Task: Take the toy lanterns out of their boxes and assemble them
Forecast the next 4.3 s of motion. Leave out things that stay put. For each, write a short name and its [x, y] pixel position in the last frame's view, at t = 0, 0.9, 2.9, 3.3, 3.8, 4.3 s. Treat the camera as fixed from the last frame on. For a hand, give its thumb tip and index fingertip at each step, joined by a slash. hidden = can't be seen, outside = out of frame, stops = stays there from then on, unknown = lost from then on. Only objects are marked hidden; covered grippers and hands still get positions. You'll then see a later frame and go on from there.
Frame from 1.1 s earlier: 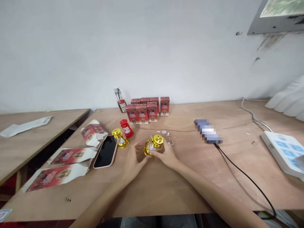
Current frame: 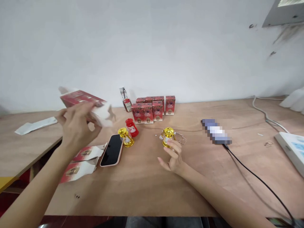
red cardboard lantern box: [86, 105] [147, 134] [147, 150] [146, 150] [147, 150] [146, 147]
left hand: [99, 121]/[96, 107] [149, 147]/[156, 141] [153, 163]/[151, 155] [154, 162]/[154, 157] [157, 161]/[154, 157] [152, 157]/[155, 152]
right hand: [159, 157]/[164, 148] [163, 147]/[163, 141] [164, 167]/[158, 157] [159, 163]/[157, 157] [158, 159]/[158, 152] [158, 157]/[159, 146]

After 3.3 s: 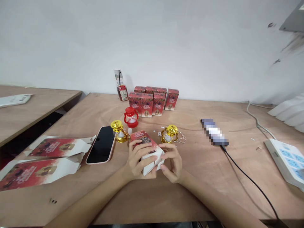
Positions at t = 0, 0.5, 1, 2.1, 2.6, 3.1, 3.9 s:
gold toy lantern: [169, 135] [169, 135] [169, 135] [169, 135] [190, 126] [157, 122] hidden
red cardboard lantern box: [147, 150] [148, 149] [147, 146] [145, 136] [150, 139] [149, 139] [145, 143]
left hand: [155, 164]/[157, 160] [158, 163]/[156, 158] [153, 158]/[159, 153] [147, 143]/[138, 121] [152, 150]/[142, 130] [153, 152]/[142, 131] [151, 152]/[148, 132]
right hand: [161, 166]/[161, 159] [160, 160]/[162, 154] [160, 159]/[163, 147] [166, 145]/[173, 138] [186, 127]/[198, 112] [156, 126]/[168, 105] [150, 138]/[152, 143]

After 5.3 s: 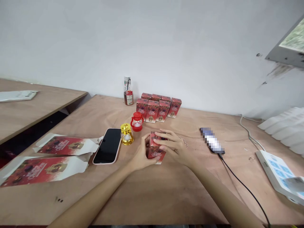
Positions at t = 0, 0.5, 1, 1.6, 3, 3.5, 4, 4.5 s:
gold toy lantern: [127, 134] [127, 134] [127, 134] [127, 134] [153, 137] [178, 140] [178, 136] [173, 138]
red cardboard lantern box: [156, 148] [179, 119] [173, 112] stops
button cell battery: [174, 157] [174, 157] [174, 157] [174, 157] [174, 157] [174, 157] [174, 157] [162, 144]
left hand: [160, 157]/[153, 134] [156, 156]/[156, 141] [124, 156]/[119, 148] [138, 160]/[139, 154] [151, 132]/[145, 121] [159, 141]/[159, 130] [160, 150]/[159, 146] [162, 146]/[160, 146]
right hand: [161, 147]/[153, 141] [179, 124]/[188, 106] [172, 112]/[177, 101] [168, 148]/[169, 137] [155, 149]/[156, 137] [171, 143]/[177, 138] [171, 138]/[177, 130] [167, 140]/[172, 131]

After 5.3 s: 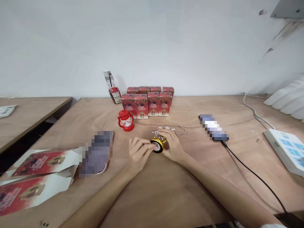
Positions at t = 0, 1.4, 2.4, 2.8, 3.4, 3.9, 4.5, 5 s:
gold toy lantern: [159, 143] [166, 133] [159, 143] [166, 134] [155, 140] [144, 136] [154, 144] [154, 140]
left hand: [154, 145]/[156, 146] [154, 140]/[153, 140] [154, 144]/[156, 145] [154, 143]/[152, 134] [157, 146]/[154, 132] [151, 139]/[145, 128] [150, 143]/[155, 134] [151, 142]/[152, 132]
right hand: [158, 144]/[156, 134] [163, 136]/[167, 126] [160, 144]/[157, 134] [163, 137]/[168, 127] [167, 146]/[160, 133] [159, 142]/[158, 143] [164, 142]/[163, 143] [164, 139]/[162, 140]

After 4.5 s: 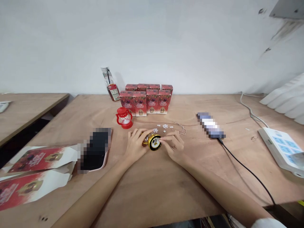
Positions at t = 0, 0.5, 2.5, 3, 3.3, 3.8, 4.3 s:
gold toy lantern: [152, 141] [152, 137] [150, 136] [151, 139] [150, 138] [149, 135] [150, 136]
right hand: [161, 139]/[161, 140] [162, 136]/[160, 137] outside [160, 138]/[158, 140] [157, 143]/[153, 137] [167, 132]/[165, 120] [169, 130]/[168, 132]

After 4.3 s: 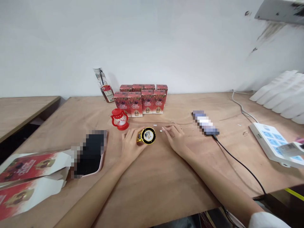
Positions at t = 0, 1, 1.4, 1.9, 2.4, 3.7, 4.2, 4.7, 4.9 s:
white battery cover: [163, 128] [153, 139] [153, 139] [153, 139] [154, 138] hidden hidden hidden hidden
left hand: [147, 139]/[144, 129] [147, 141]/[146, 130] [148, 141]/[147, 131] [149, 143]/[148, 132] [148, 142]/[146, 131] [144, 137]/[140, 127] [144, 138]/[137, 126] [143, 136]/[140, 128] [143, 139]/[142, 129]
right hand: [165, 129]/[164, 132] [159, 143]/[154, 142] [159, 143]/[153, 143] [161, 144]/[154, 140] [157, 147]/[153, 141] [168, 129]/[170, 120] [177, 125]/[175, 120] [169, 128]/[168, 127] [170, 127]/[170, 129]

